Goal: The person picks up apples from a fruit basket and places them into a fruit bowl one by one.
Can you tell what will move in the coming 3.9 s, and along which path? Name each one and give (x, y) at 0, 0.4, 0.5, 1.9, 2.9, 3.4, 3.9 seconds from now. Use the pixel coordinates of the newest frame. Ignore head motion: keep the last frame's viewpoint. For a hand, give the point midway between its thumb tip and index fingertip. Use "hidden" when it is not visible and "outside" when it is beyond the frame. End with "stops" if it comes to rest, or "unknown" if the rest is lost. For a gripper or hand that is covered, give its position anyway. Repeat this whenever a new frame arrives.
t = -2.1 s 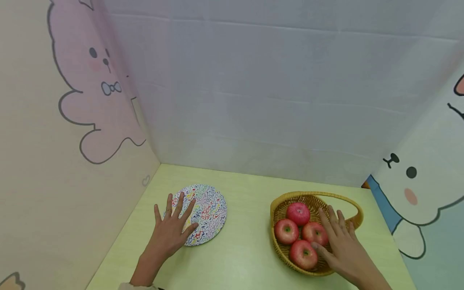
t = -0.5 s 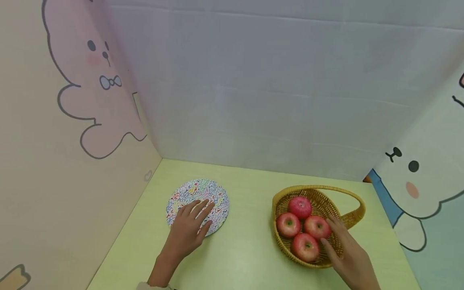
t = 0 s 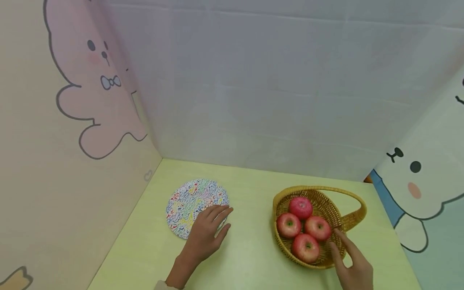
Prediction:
left hand: (231, 217) (254, 221) (260, 223) (288, 227) (301, 237) (305, 243) (307, 246)
right hand: (333, 236) (341, 240) (341, 241) (344, 245) stops

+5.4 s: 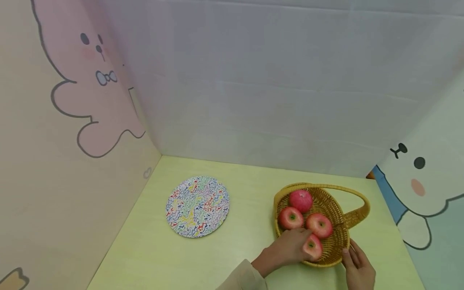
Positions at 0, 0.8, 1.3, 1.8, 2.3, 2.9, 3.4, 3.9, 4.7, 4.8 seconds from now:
red apple: (310, 247) (311, 247) (310, 247) (311, 246) (310, 244) (304, 243) (291, 240) (274, 229) (251, 208) (248, 205)
left hand: (313, 248) (313, 249) (313, 250) (312, 252) (312, 249) (307, 242) (294, 239) (276, 229) (251, 208) (248, 205)

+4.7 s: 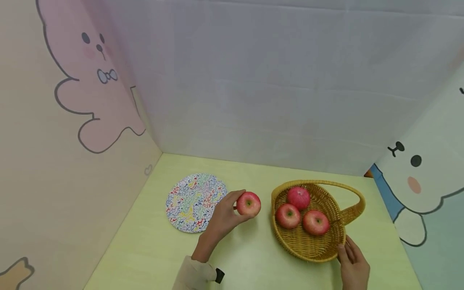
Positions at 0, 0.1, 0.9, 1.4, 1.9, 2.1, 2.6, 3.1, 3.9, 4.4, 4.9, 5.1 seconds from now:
red apple: (249, 204) (246, 201) (226, 188) (217, 188) (211, 187) (208, 188) (201, 188) stops
left hand: (249, 203) (246, 200) (224, 187) (215, 187) (210, 186) (207, 187) (200, 186) (199, 184) (199, 183) (198, 183) stops

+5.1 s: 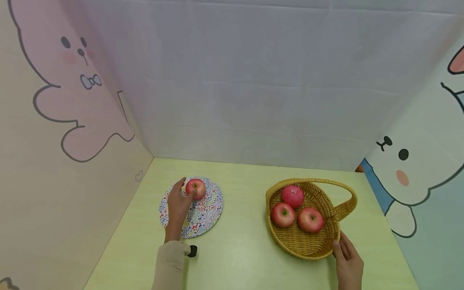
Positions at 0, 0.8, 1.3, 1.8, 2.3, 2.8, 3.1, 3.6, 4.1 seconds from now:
left hand: (189, 184) (210, 192) (229, 202) (245, 214) (263, 222) (279, 226) (290, 227) (305, 229) (313, 226)

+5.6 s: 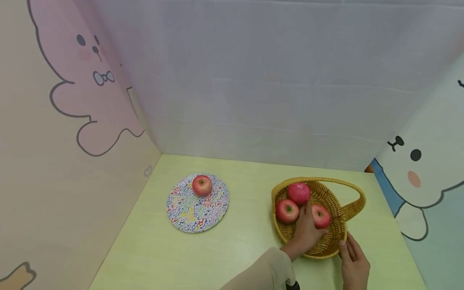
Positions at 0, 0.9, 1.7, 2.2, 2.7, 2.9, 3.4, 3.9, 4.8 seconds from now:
red apple: (319, 217) (319, 216) (322, 219) (324, 222) (318, 226) (316, 227) (308, 228) (297, 226) (256, 204)
left hand: (318, 213) (318, 215) (323, 220) (325, 221) (320, 225) (318, 226) (311, 228) (298, 227) (256, 203)

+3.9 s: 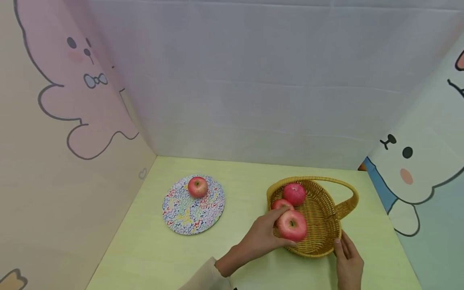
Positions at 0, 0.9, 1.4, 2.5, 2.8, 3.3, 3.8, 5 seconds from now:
red apple: (292, 226) (252, 204) (232, 195) (194, 196) (189, 197) (181, 200) (179, 202) (177, 203)
left hand: (293, 227) (252, 204) (231, 196) (192, 196) (188, 197) (180, 200) (177, 202) (176, 201)

